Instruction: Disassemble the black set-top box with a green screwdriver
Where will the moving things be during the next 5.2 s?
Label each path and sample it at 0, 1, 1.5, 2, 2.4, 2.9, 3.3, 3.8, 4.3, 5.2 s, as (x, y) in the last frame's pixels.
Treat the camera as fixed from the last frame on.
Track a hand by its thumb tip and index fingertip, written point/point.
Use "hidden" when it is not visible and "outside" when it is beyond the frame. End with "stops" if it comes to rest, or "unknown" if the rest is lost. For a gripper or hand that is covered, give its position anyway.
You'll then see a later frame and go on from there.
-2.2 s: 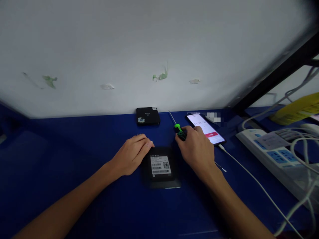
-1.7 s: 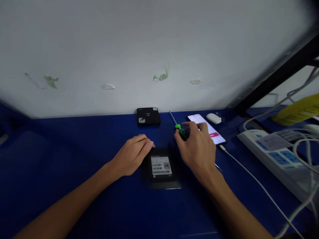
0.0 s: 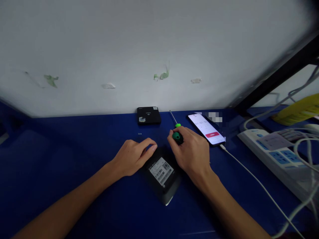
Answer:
black set-top box body with green circuit board: (162, 175) (162, 175) (162, 175) (162, 175) (162, 175) (166, 180) (167, 179) (162, 177) (159, 175) (162, 173)
black set-top box cover with label and inner metal plate: (161, 172) (162, 172) (162, 173) (162, 173) (162, 173) (166, 176) (166, 176) (160, 173) (158, 170) (161, 168)
dark green and black screwdriver: (178, 138) (177, 138) (177, 138) (177, 138) (177, 138) (177, 138) (178, 138) (180, 138) (192, 147) (234, 179)
left hand: (155, 147)/(157, 147) (159, 158)/(163, 146) (159, 158)/(160, 149) (160, 159)/(162, 147) (161, 160)/(162, 150) (163, 165)/(141, 162) (168, 198)/(175, 157) (164, 211)/(175, 160) (171, 196)/(181, 161) (173, 192)/(178, 163)

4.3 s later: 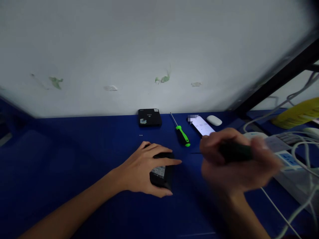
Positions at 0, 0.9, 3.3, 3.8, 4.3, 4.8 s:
dark green and black screwdriver: (193, 149) (233, 180) hidden hidden (220, 178) (183, 121)
left hand: (171, 197)/(181, 162) (174, 193)/(178, 164) (174, 196)/(180, 167) (175, 197)/(180, 170) (175, 195)/(179, 163) (175, 196)/(178, 162)

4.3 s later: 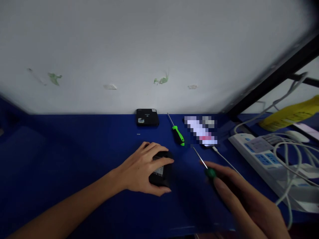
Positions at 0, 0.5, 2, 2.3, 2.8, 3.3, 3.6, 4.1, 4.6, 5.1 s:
black set-top box body with green circuit board: (159, 174) (160, 174) (161, 174) (161, 174) (159, 174) (154, 170) (153, 166) (153, 163) stops
black set-top box cover with label and inner metal plate: (159, 170) (159, 170) (159, 170) (159, 170) (158, 170) (156, 164) (155, 161) (154, 158) stops
dark green and black screwdriver: (212, 175) (180, 121) (170, 126) (171, 126) (170, 128) (171, 131) (170, 128) stops
left hand: (170, 191)/(175, 161) (171, 192)/(174, 161) (172, 194)/(174, 162) (172, 194)/(174, 162) (168, 192)/(175, 160) (166, 187)/(173, 155) (167, 182)/(169, 149) (168, 177)/(165, 144) (167, 177)/(159, 143) (166, 177)/(155, 147)
right hand: (213, 182)/(203, 165) (176, 120)/(178, 119) (169, 125)/(169, 126) (169, 125)/(170, 125) (176, 125)/(171, 126) (167, 129)/(162, 129) (160, 134)/(156, 137) (158, 132)/(156, 143) (156, 133)/(161, 146) (156, 132)/(155, 145)

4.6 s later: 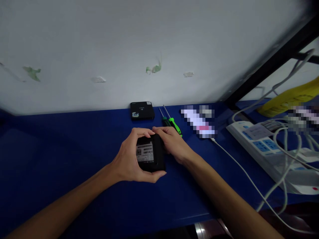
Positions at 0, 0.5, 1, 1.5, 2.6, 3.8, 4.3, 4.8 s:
black set-top box body with green circuit board: (149, 157) (149, 156) (149, 158) (142, 154) (148, 157) stops
black set-top box cover with label and inner metal plate: (147, 153) (147, 152) (148, 154) (120, 130) (112, 131) (105, 127) stops
lime green and black screwdriver: (172, 122) (172, 122) (172, 122) (172, 122) (172, 122) (172, 122) (172, 121) (181, 113)
left hand: (162, 171)/(152, 137) (162, 171)/(148, 142) (165, 178)/(152, 143) (107, 108)/(123, 114) (103, 108)/(128, 115) (89, 111)/(120, 108) stops
right hand: (151, 127)/(156, 140) (150, 126)/(150, 139) (149, 128)/(152, 141) (145, 139)/(143, 139) (150, 139)/(145, 141) (153, 138)/(148, 141) (174, 121)/(177, 120) (182, 114)/(179, 116)

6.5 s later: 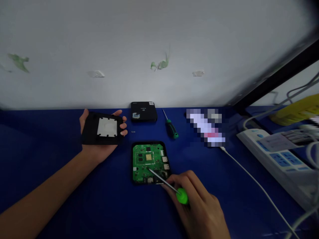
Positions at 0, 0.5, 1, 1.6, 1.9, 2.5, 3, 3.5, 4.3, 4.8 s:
black set-top box body with green circuit board: (151, 163) (154, 149) (154, 140) (153, 136) stops
lime green and black screwdriver: (182, 196) (182, 171) (178, 154) (174, 149) (174, 149) (175, 149) (173, 148) (172, 148) (176, 151) (175, 150)
right hand: (169, 186)/(165, 184) (169, 165)/(170, 167) (167, 153)/(173, 156) (165, 148)/(169, 151) (165, 148)/(170, 151) (166, 148)/(169, 150) (165, 147)/(167, 149) (164, 148)/(167, 149) (168, 149)/(169, 151) (168, 149)/(168, 151)

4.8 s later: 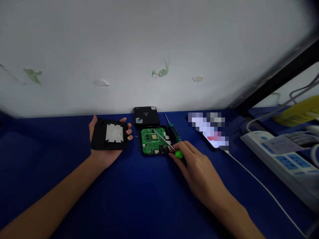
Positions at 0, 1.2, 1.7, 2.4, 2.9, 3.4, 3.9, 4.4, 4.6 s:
black set-top box cover with label and inner metal plate: (111, 135) (147, 184) (172, 185) (168, 171) (171, 177) (167, 188) (161, 188) stops
lime green and black screwdriver: (179, 154) (188, 161) (198, 155) (198, 155) (210, 145) (200, 104) (191, 135) (213, 137) (214, 140)
left hand: (97, 115)/(125, 118) (140, 191)/(147, 152) (170, 231)/(165, 167) (170, 180)/(172, 152) (173, 184)/(170, 162) (167, 192)/(162, 177) (159, 195)/(156, 177) (161, 195)/(169, 177) (161, 193)/(170, 177)
right hand: (172, 153)/(172, 155) (169, 156)/(160, 154) (180, 148)/(173, 155) (178, 146)/(172, 149) (211, 136)/(201, 132) (209, 101)/(208, 94) (189, 107)/(179, 109) (249, 99)/(221, 150) (259, 103)/(219, 154)

